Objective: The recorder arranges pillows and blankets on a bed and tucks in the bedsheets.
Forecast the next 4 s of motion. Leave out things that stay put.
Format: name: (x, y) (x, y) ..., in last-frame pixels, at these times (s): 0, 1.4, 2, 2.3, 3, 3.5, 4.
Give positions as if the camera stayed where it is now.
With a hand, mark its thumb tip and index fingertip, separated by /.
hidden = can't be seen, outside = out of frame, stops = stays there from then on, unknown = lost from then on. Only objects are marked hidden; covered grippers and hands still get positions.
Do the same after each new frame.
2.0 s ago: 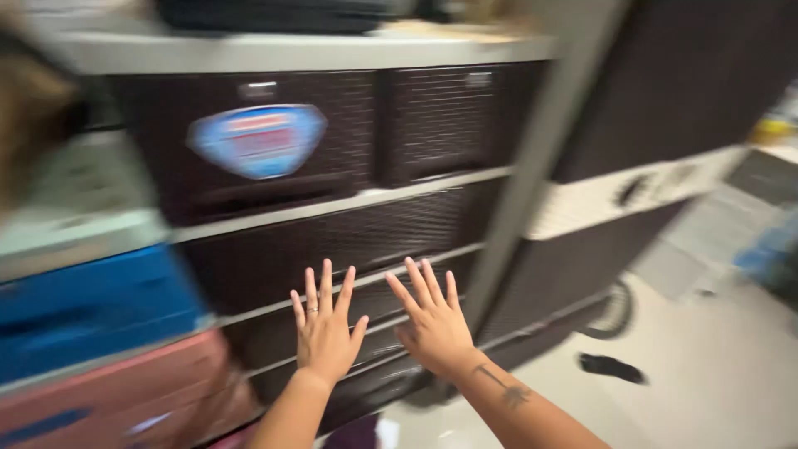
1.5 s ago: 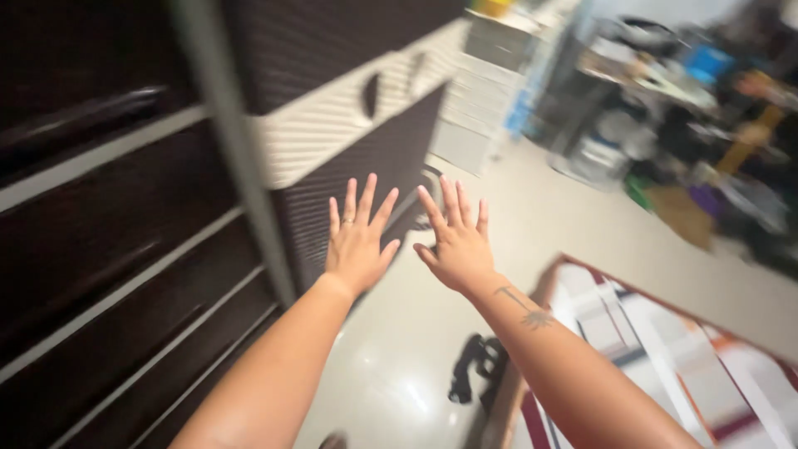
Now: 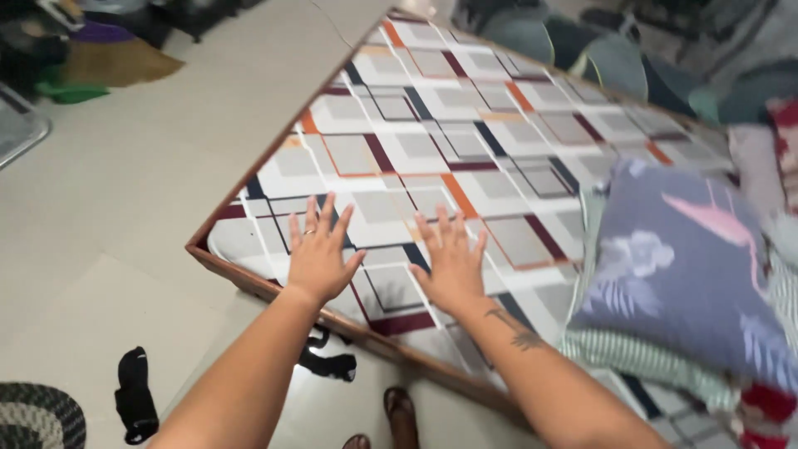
geometric patterned bedsheet: (480, 187) (480, 187) (480, 187) (480, 187) (336, 200) (344, 222) (348, 227)
left hand: (364, 254)/(349, 205) (214, 231)/(185, 177) (153, 227)/(147, 182) (177, 213)/(184, 171) (210, 251)/(226, 225) (218, 257)/(220, 256) (215, 262)/(212, 262)
right hand: (411, 270)/(420, 214) (301, 249)/(295, 187) (188, 240)/(190, 188) (194, 219)/(208, 183) (214, 253)/(243, 237) (205, 277)/(218, 278) (216, 276)/(226, 280)

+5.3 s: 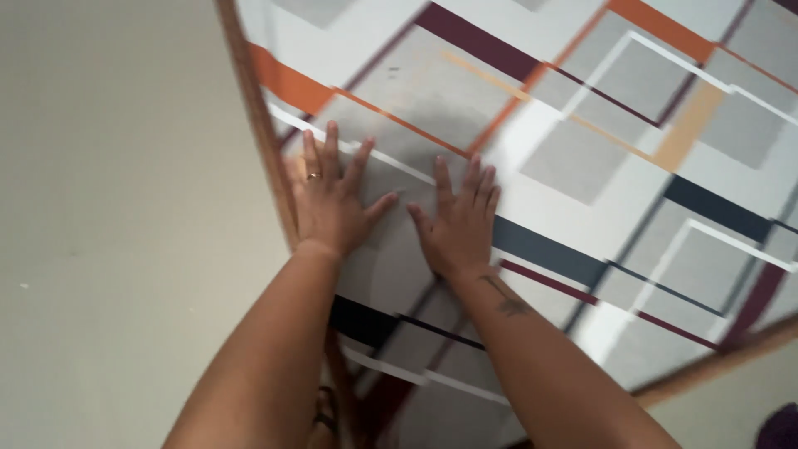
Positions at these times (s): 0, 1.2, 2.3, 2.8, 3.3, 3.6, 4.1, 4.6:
geometric patterned bedsheet: (549, 175) (518, 148) (551, 199) (555, 283) (566, 247) (554, 222) (538, 159) (478, 99)
left hand: (396, 198)/(369, 138) (297, 199)/(284, 202) (416, 230)/(415, 169) (445, 377)/(443, 326) outside outside (387, 419)/(395, 388) (311, 168)/(317, 111)
right hand: (410, 205)/(443, 157) (273, 247)/(307, 188) (440, 255)/(479, 207) (456, 363)/(485, 313) outside outside/(448, 446) (451, 379)/(463, 350) (399, 209)/(448, 188)

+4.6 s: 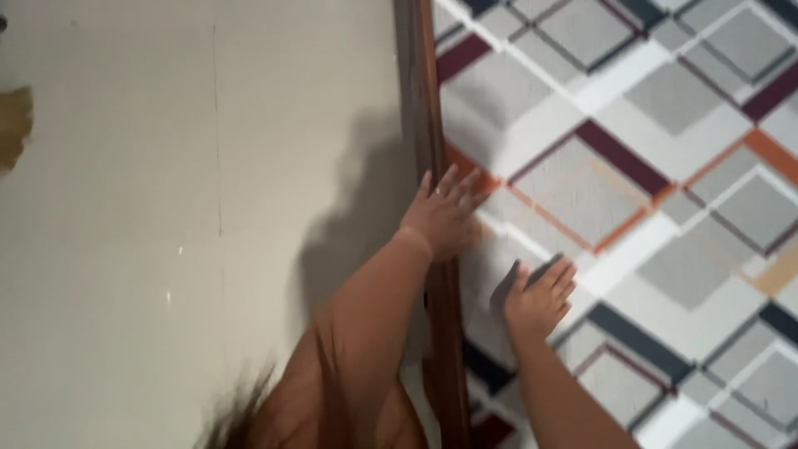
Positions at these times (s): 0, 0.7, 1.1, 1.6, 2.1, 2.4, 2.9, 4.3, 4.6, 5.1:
geometric patterned bedsheet: (623, 212) (599, 26) outside outside outside outside outside outside outside (591, 9)
left hand: (476, 236)/(487, 190) (472, 71)/(497, 14) outside outside outside outside outside outside outside outside/(425, 2)
right hand: (521, 268)/(566, 260) (496, 154)/(536, 142) outside outside outside outside outside outside outside (428, 79)/(439, 70)

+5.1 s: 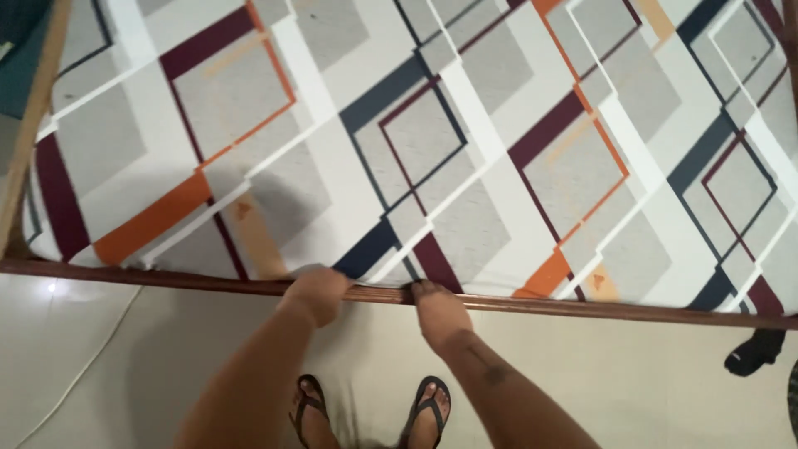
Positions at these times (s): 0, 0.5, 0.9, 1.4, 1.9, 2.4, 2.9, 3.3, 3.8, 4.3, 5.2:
geometric patterned bedsheet: (418, 150) (428, 149) outside stops
left hand: (331, 300)/(349, 293) (343, 303)/(353, 288) (331, 210)/(306, 133) unknown
right hand: (429, 304)/(417, 289) (423, 311)/(416, 289) (468, 199)/(481, 131) unknown

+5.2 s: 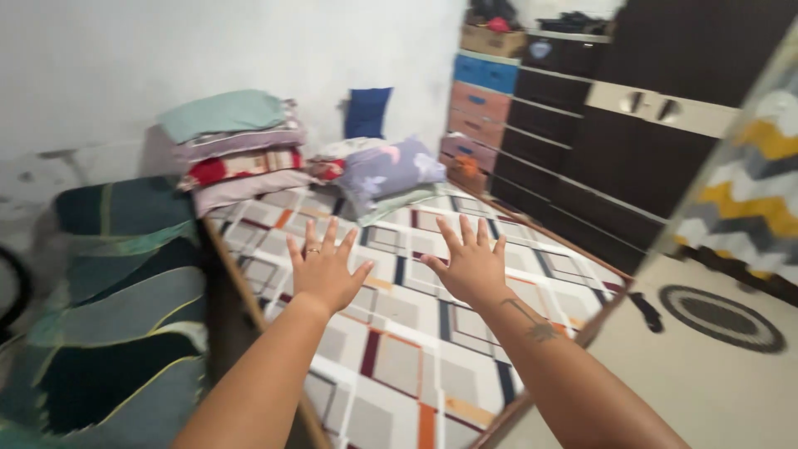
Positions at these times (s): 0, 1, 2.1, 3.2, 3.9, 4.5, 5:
left hand: (370, 264)/(352, 228) (691, 215)/(678, 187) (706, 163)/(689, 147) (588, 123)/(575, 113) (519, 112)/(507, 104) (474, 102)/(462, 97) (439, 104)/(428, 100)
right hand: (422, 259)/(440, 217) (738, 228)/(758, 196) (759, 157)/(761, 134) (607, 107)/(602, 90) (532, 96)/(523, 81) (482, 87)/(472, 75) (445, 92)/(434, 81)

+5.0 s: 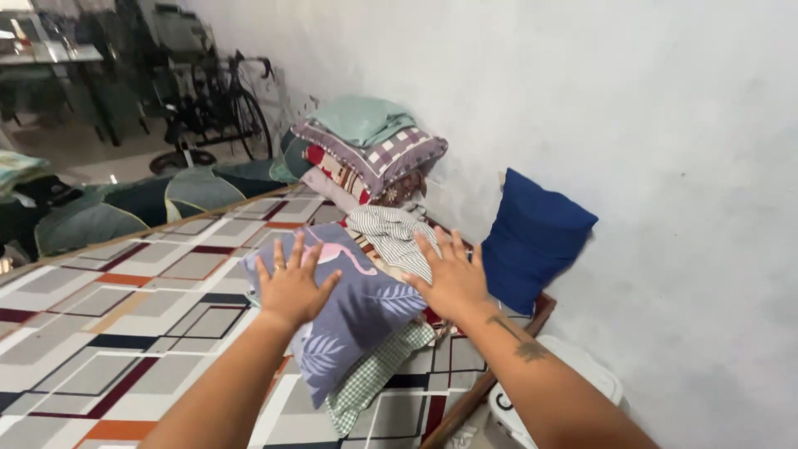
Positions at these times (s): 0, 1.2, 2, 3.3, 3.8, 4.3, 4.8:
striped blanket and red floral pillow bundle: (397, 243) (397, 243) (397, 243) (437, 240) (435, 254) stops
left hand: (338, 277)/(317, 243) (415, 207)/(389, 191) (414, 252)/(406, 241) (420, 245)/(413, 242) (453, 247)/(434, 230) (442, 252)/(425, 239) (412, 237)/(389, 229)
right hand: (408, 280)/(419, 235) (440, 201)/(441, 173) (424, 236)/(426, 223) (470, 225)/(468, 217) (464, 230)/(475, 206) (456, 223)/(453, 198) (437, 193)/(429, 160)

